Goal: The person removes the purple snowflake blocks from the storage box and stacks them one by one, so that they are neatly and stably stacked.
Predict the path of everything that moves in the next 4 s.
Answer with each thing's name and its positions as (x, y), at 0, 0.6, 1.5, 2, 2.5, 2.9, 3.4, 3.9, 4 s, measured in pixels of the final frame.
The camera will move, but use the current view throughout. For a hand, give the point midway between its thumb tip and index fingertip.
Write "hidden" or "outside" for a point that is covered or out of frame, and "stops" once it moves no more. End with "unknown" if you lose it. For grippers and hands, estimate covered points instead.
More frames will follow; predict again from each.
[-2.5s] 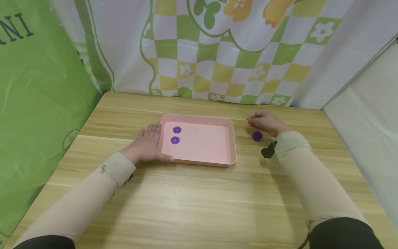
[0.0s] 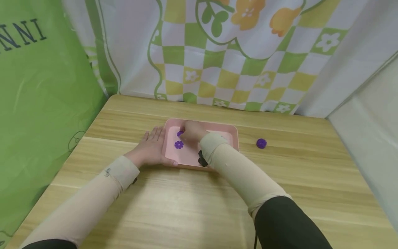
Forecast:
purple snowflake block: (180, 134) (182, 135) (203, 129) (217, 128) (234, 124) (245, 126) (256, 132) (262, 137) (263, 138)
right hand: (184, 135) (187, 135) (209, 127) (222, 127) (239, 121) (250, 125) (261, 130) (267, 135) (267, 136)

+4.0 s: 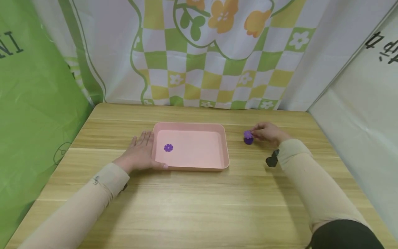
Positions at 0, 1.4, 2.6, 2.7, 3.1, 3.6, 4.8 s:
right hand: (253, 132) (255, 135) (250, 125) (246, 123) (220, 118) (192, 128) (171, 147)

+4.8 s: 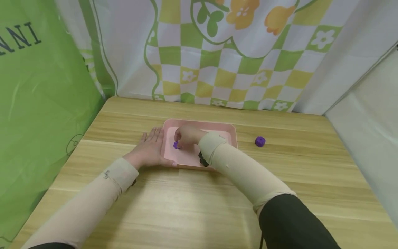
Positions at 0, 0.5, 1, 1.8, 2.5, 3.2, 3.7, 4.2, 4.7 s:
purple snowflake block: (177, 145) (179, 144) (187, 139) (215, 131) (239, 127) (258, 132) (262, 137) stops
right hand: (181, 145) (183, 144) (193, 136) (219, 128) (244, 125) (263, 130) (268, 135) stops

